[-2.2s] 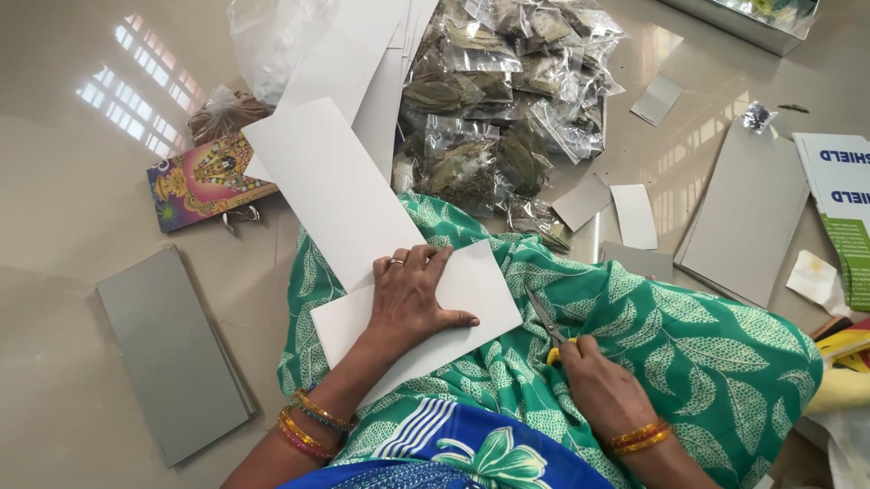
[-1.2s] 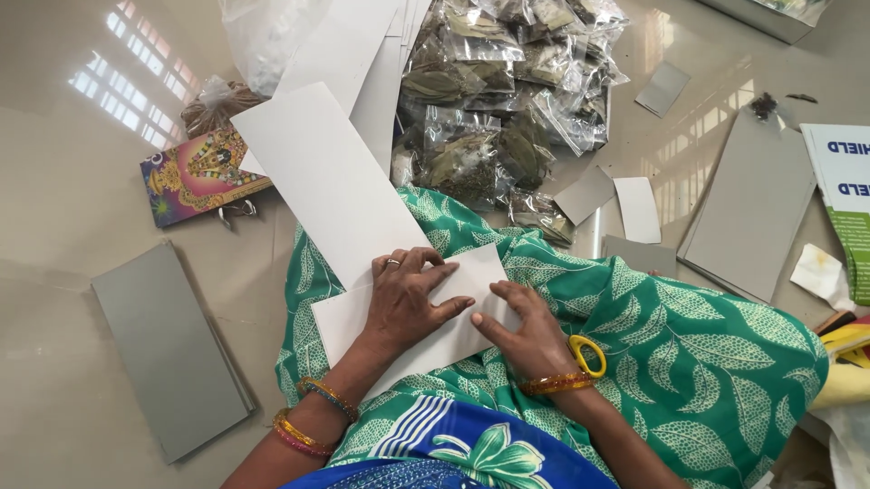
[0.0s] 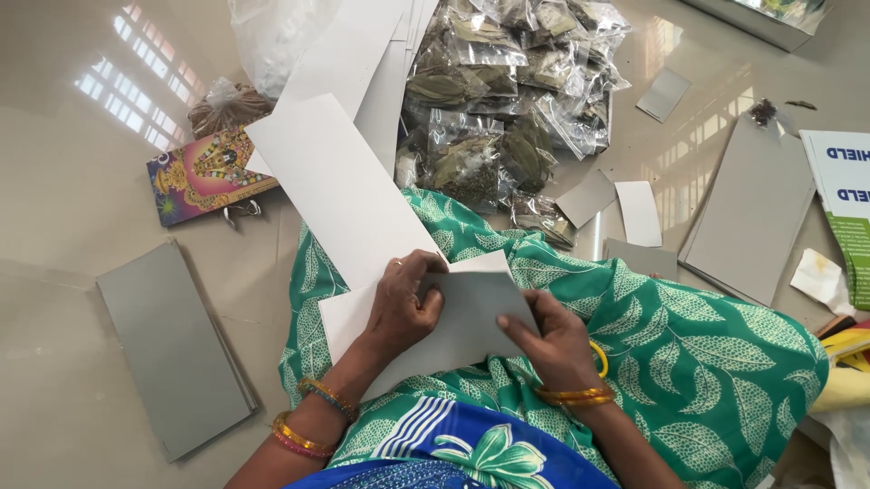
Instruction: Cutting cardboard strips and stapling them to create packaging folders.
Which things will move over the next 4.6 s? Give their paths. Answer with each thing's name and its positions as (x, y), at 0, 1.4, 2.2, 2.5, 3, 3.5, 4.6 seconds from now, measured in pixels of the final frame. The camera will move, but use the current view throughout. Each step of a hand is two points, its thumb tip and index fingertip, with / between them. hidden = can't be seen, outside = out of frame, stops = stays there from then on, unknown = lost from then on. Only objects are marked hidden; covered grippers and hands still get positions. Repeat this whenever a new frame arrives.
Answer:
long white cardboard strip: (340, 193) (432, 308) (417, 321) (419, 319) stops
short white cardboard piece: (442, 326) (639, 252) (602, 252) (599, 255) (604, 256) (601, 256) (600, 228)
left hand: (433, 291)/(441, 275) (466, 242)/(475, 216) (518, 213)/(518, 238) (519, 252)/(519, 243) (523, 251)/(518, 247) (522, 250)/(518, 245) (508, 246)/(508, 233)
right hand: (502, 323)/(507, 303) (720, 272)/(722, 274) (687, 262)/(698, 263) (675, 264)/(684, 266) (681, 264)/(692, 265) (681, 262)/(686, 262) (554, 285)/(582, 269)

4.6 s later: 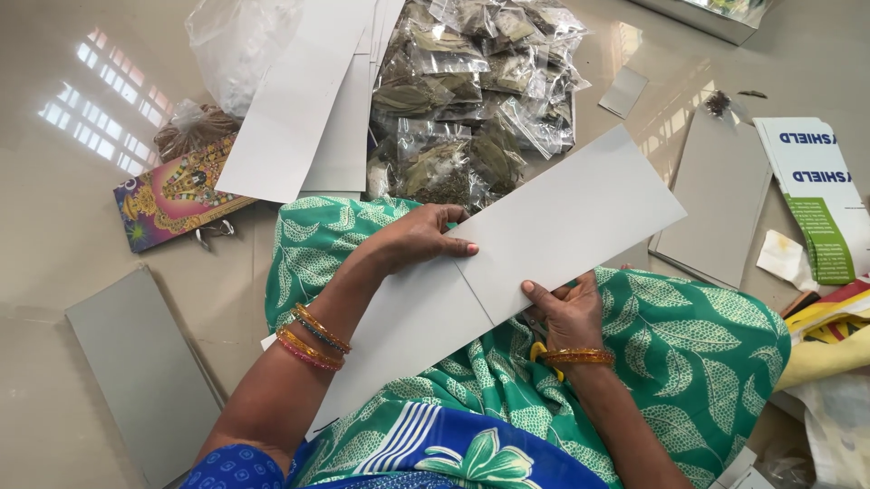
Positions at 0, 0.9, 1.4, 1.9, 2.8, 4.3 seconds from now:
blue stapler: hidden hidden hidden hidden (547, 319) (534, 158)
long white cardboard strip: (401, 323) (398, 328) (364, 302) (379, 326) (390, 336) (381, 230)
short white cardboard piece: (565, 225) (594, 226) (472, 108) (499, 148) (543, 158) (504, 111)
left hand: (478, 249)/(478, 235) (488, 254)/(485, 230) (383, 178)/(380, 160) (412, 207)/(410, 189) (438, 215)/(443, 201) (220, 271)/(286, 266)
right hand: (527, 284)/(553, 266) (542, 290)/(556, 272) (628, 337)/(636, 339) (736, 441)/(741, 456) (537, 306)/(521, 283) (504, 149)/(517, 155)

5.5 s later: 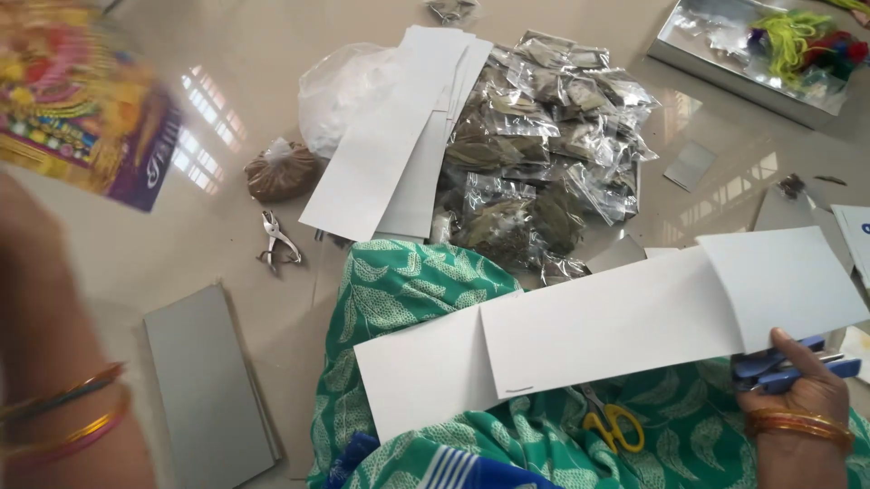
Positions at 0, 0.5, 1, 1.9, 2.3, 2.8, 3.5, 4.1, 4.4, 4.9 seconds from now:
blue stapler: (791, 367) (756, 347) (724, 330) (553, 333) (558, 331) (549, 333) (559, 315) (637, 285) (635, 303) (601, 335)
long white cardboard strip: (612, 316) (578, 300) (541, 282) (398, 327) (400, 332) (396, 339) (406, 341) (405, 332) stops
short white cardboard piece: (786, 285) (762, 260) (740, 236) (548, 272) (549, 269) (539, 277) (552, 271) (567, 250) (570, 260) (541, 293)
colourful printed festival card: hidden (455, 311) (358, 338) (398, 276) (401, 278) (422, 270) (389, 282) stops

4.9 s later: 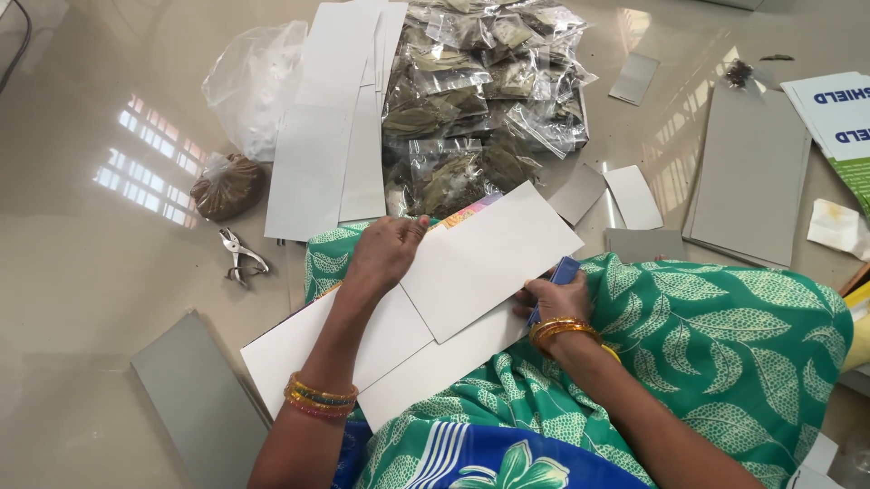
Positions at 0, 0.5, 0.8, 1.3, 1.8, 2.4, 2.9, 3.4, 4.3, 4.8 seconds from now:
yellow-handled scissors: (608, 353) (608, 353) (608, 353) (608, 353) (608, 353) (608, 353) (608, 353) (608, 353) (552, 343) (557, 340)
blue stapler: (556, 285) (554, 281) (549, 292) (544, 299) (528, 311) (525, 328) (528, 318) (609, 313) (751, 378) (751, 378)
long white cardboard strip: (353, 333) (343, 325) (348, 324) (342, 340) (335, 335) (342, 349) (384, 362) (374, 367) (362, 377) (310, 343)
short white cardboard piece: (487, 259) (478, 265) (476, 258) (479, 254) (459, 254) (470, 214) (498, 216) (492, 226) (463, 239) (451, 253)
left hand: (427, 216)/(415, 236) (442, 248)/(430, 231) (441, 242)/(430, 227) (445, 239)/(434, 227) (424, 241)/(415, 228) (423, 216)/(412, 209) (446, 217)/(441, 212) (426, 253)/(427, 239) (407, 261)/(407, 249) (404, 247)/(392, 219)
right hand: (528, 281)/(552, 269) (523, 281)/(543, 271) (515, 290)/(535, 283) (512, 288)/(533, 281) (494, 302)/(510, 294) (511, 305)/(514, 300) (506, 295)/(524, 282) (575, 321)/(617, 295) (569, 369)/(584, 344) (574, 370)/(585, 345)

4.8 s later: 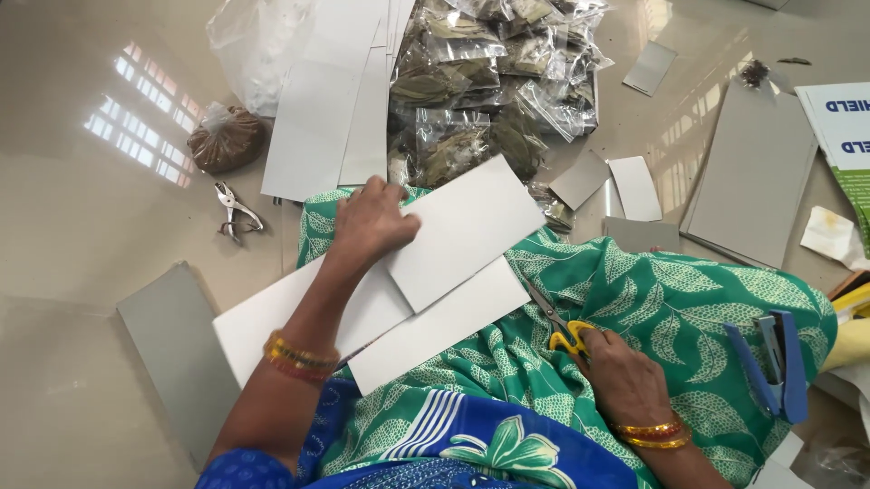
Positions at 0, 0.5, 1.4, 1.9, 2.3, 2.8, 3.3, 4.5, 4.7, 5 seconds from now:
yellow-handled scissors: (561, 326) (641, 328) (656, 260) (599, 277) (551, 313) (554, 307) (563, 293) (569, 268) (571, 266) (579, 257)
short white cardboard piece: (462, 232) (473, 238) (471, 142) (436, 179) (448, 192) (454, 196) (463, 201) (463, 201) (465, 200) (470, 202)
left hand: (416, 222)/(405, 193) (473, 235)/(454, 195) (465, 181)/(462, 167) (463, 216)/(471, 216) (471, 224)/(483, 242) (482, 232)/(494, 244) (491, 239)/(504, 247) (497, 244)/(509, 248) (500, 246)/(513, 252) (505, 248)/(516, 253)
right hand: (576, 356)/(588, 334) (657, 354)/(659, 343) (614, 272)/(613, 267) (606, 283)/(588, 296) (546, 327)/(537, 341) (548, 323)/(542, 327) (555, 306)/(549, 317) (560, 283)/(551, 291) (560, 277)/(551, 292) (576, 269)/(562, 289)

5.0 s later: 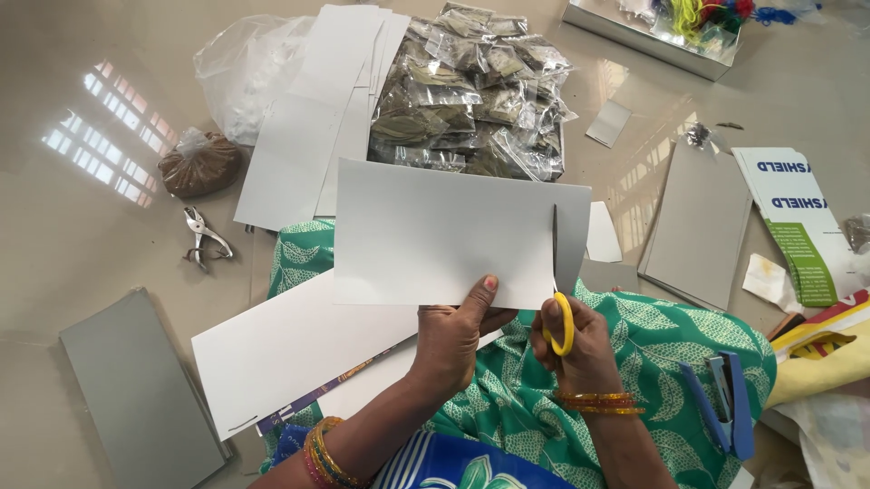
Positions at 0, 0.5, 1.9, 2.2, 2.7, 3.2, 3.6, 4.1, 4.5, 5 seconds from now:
yellow-handled scissors: (557, 292) (577, 277) (594, 241) (554, 260) (557, 279) hidden hidden hidden hidden hidden
long white cardboard strip: (311, 340) (311, 340) (311, 340) (311, 340) (344, 318) (380, 330) (391, 333) stops
short white cardboard piece: (457, 236) (459, 247) (442, 197) (442, 259) (526, 230) (532, 237) stops
left hand: (489, 281)/(498, 286) (498, 290)/(504, 289) (407, 196)/(396, 176) (419, 233)/(415, 230) (422, 228)/(419, 226) (434, 249)/(427, 235) (449, 255)/(439, 237) (452, 258)/(453, 236) stops
right hand: (554, 302)/(539, 321) (582, 282)/(547, 304) (571, 250)/(609, 252) (567, 259)/(570, 256) (573, 248)/(586, 243) (587, 253)/(605, 248) (583, 250)/(601, 246) (585, 250)/(603, 240) stops

